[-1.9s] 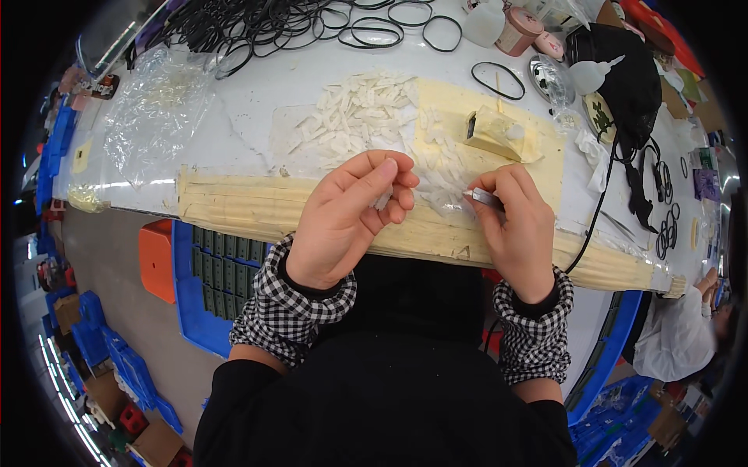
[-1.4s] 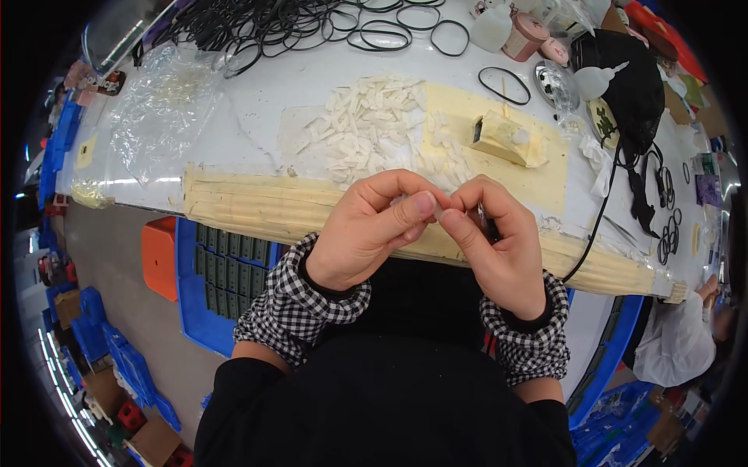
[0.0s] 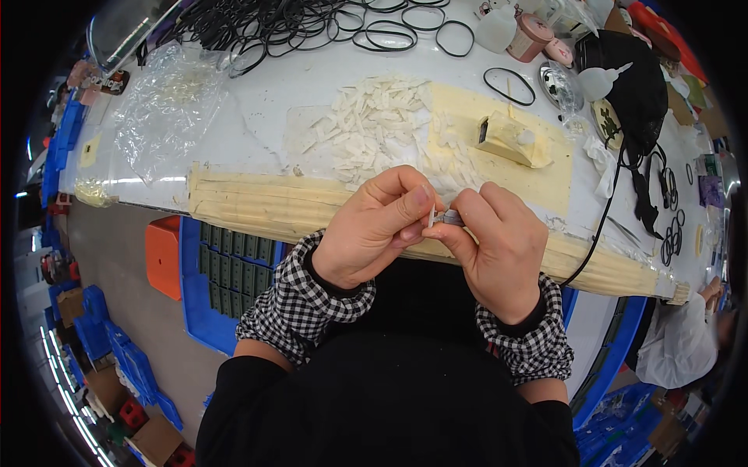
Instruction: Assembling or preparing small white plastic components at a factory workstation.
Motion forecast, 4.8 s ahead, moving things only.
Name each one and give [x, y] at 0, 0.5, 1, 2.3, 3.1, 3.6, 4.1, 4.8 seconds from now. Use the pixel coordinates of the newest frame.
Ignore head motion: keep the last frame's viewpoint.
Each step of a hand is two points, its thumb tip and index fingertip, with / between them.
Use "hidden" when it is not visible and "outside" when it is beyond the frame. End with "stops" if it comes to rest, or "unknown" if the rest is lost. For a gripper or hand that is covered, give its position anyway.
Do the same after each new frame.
small metal trimming knife: [451, 217] [453, 218] [455, 215] [460, 210] [459, 214] [458, 218] [515, 192] [492, 211]
handful of white plastic pieces: hidden hidden hidden [399, 231] [396, 233] [398, 225] [400, 217] [407, 193]
small white plastic piece: [431, 217] [434, 216] [433, 217] [437, 214] [437, 218] [435, 221] [419, 203] hidden
left hand: [420, 186]/[431, 202] [420, 186]/[431, 202] [419, 182]/[431, 201] [427, 186]/[437, 208] [425, 194]/[431, 211] [424, 199]/[431, 213] [415, 181]/[419, 200] [432, 185]/[444, 187]
right hand: [424, 231]/[465, 215] [423, 233]/[467, 215] [430, 230]/[466, 214] [434, 226]/[464, 210] [432, 229]/[466, 218] [435, 232]/[470, 221] [484, 197]/[502, 192] [464, 208]/[472, 196]

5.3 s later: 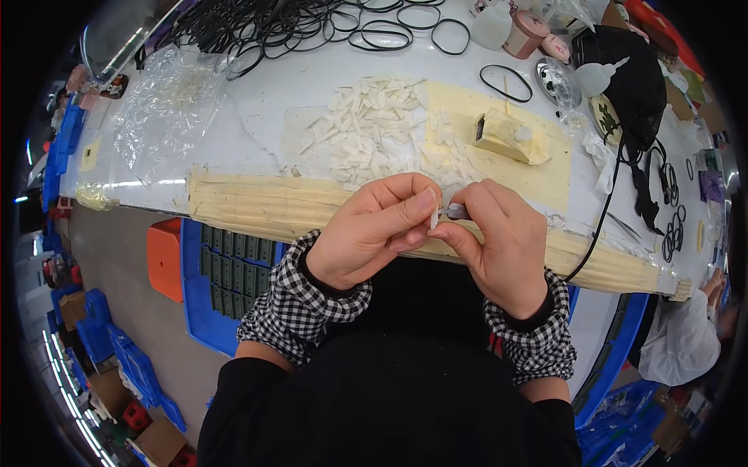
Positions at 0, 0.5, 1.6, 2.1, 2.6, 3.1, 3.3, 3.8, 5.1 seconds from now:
small metal trimming knife: [456, 211] [455, 211] [455, 217] [481, 212] [470, 206] [457, 208] [453, 207] [450, 209] [456, 213]
left hand: [425, 190]/[436, 209] [425, 188]/[433, 209] [426, 196]/[433, 213] [418, 185]/[422, 203] [406, 171]/[421, 174] [420, 179]/[431, 205] [421, 178]/[433, 207] [419, 180]/[434, 204] [423, 184]/[439, 198]
right hand: [429, 231]/[462, 211] [427, 229]/[460, 212] [429, 235]/[459, 217] [448, 227]/[469, 214] [454, 212]/[468, 204] [424, 230]/[460, 207] [424, 224]/[462, 207] [422, 225]/[460, 209] [428, 227]/[464, 215]

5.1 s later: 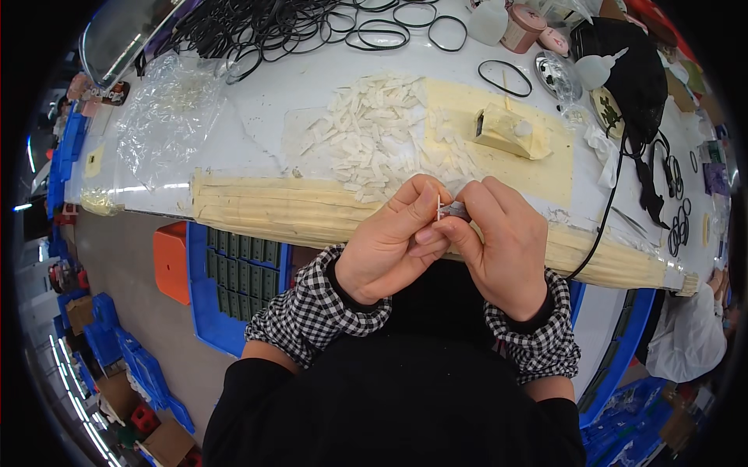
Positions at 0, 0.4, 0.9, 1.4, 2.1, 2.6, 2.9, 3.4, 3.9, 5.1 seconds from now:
small metal trimming knife: [456, 210] [471, 209] [500, 194] [478, 193] [460, 207] [457, 213] [457, 212] [456, 215] [455, 218] [466, 205]
left hand: [422, 182]/[438, 196] [421, 183]/[430, 205] [396, 169]/[412, 180] [409, 167]/[425, 169] [423, 186]/[435, 205] [422, 189]/[433, 204] [424, 193]/[431, 208] [422, 192]/[426, 212] [422, 194]/[424, 212] [416, 184]/[427, 195]
right hand: [429, 225]/[464, 212] [446, 216]/[476, 207] [484, 197]/[495, 190] [467, 196]/[475, 189] [433, 221]/[470, 211] [433, 227]/[468, 216] [432, 227]/[468, 216] [434, 229]/[472, 217] [434, 232]/[472, 219] [427, 229]/[452, 200]

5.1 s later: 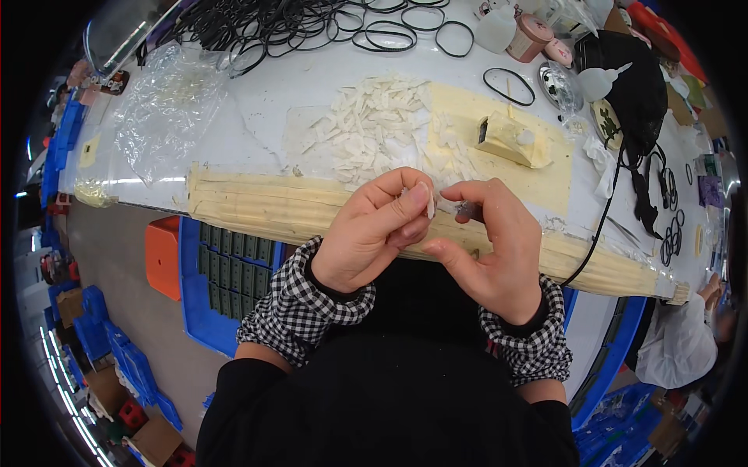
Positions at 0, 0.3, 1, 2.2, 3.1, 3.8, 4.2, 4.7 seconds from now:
small metal trimming knife: [469, 210] [458, 216] [456, 218] [456, 221] [479, 214] [458, 219] [456, 222] [465, 227]
small white plastic piece: [430, 205] [434, 219] [437, 223] [435, 224] [432, 216] stops
left hand: [420, 188]/[430, 199] [426, 197]/[434, 216] [427, 200]/[436, 219] [428, 201]/[433, 220] [423, 194]/[431, 214] [423, 200]/[429, 214] [423, 202]/[427, 217] [422, 201]/[422, 212]
right hand: [429, 233]/[455, 205] [428, 235]/[464, 217] [429, 236]/[461, 218] [429, 237]/[469, 223] [445, 228]/[476, 215] [430, 236]/[464, 225] stops

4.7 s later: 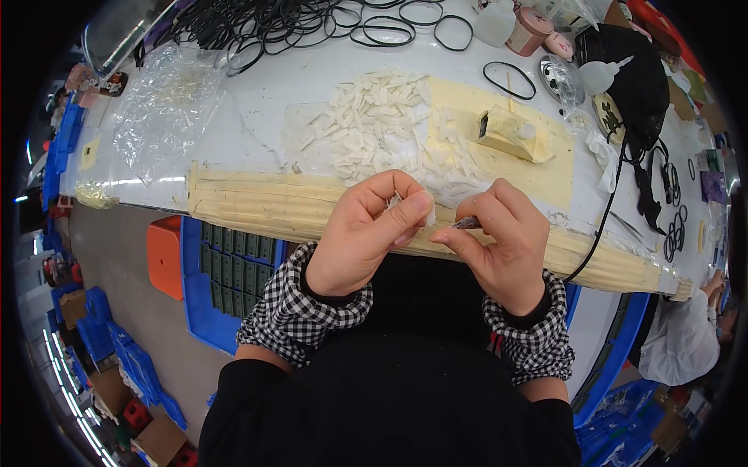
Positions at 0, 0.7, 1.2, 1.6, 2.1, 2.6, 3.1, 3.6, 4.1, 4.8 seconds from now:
small metal trimming knife: [466, 223] [468, 193] [481, 204] [463, 202] [454, 205] [455, 208] [452, 210] [454, 210] [455, 199] [459, 214]
handful of white plastic pieces: [394, 203] [373, 206] [392, 189] hidden hidden hidden hidden hidden [376, 198] hidden
small white plastic piece: hidden hidden [445, 187] [427, 201] [432, 206] [434, 208] [433, 208] [432, 208] [385, 178] hidden
left hand: [422, 197]/[423, 207] [379, 160]/[401, 167] [418, 176]/[436, 177] [415, 177]/[428, 197] [420, 183]/[431, 204] [422, 186]/[429, 207] [418, 186]/[423, 210] [417, 185]/[423, 207] [371, 151]/[399, 152] [418, 182]/[426, 207]
right hand: [436, 232]/[468, 222] [471, 201]/[472, 188] [468, 201]/[472, 185] [430, 219]/[463, 202] [427, 217]/[470, 209] [431, 219]/[474, 211] [428, 220]/[472, 215] [434, 219]/[471, 212] [452, 205]/[462, 197] [427, 232]/[459, 212]

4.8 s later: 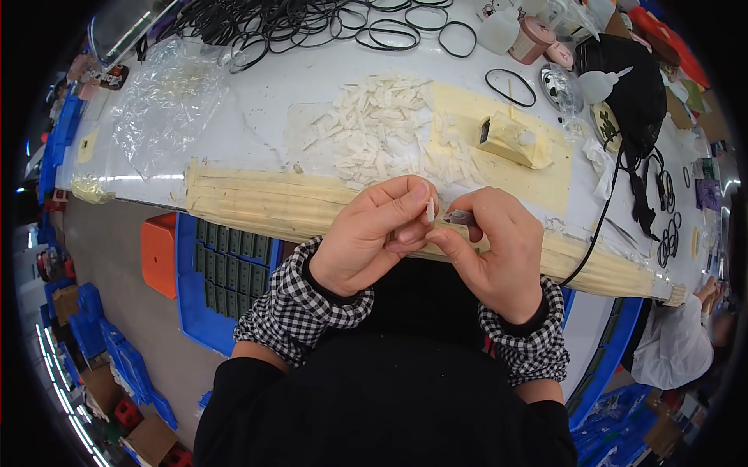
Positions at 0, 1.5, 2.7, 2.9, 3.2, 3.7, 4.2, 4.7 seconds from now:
small metal trimming knife: [459, 217] hidden [474, 199] [494, 213] [473, 232] [451, 213] stops
small white plastic piece: hidden hidden hidden [449, 194] [435, 196] [427, 212] stops
left hand: [420, 184]/[428, 209] [421, 195]/[426, 221] [395, 167]/[421, 170] [425, 186]/[450, 192] [415, 182]/[427, 196] [418, 186]/[425, 208] stops

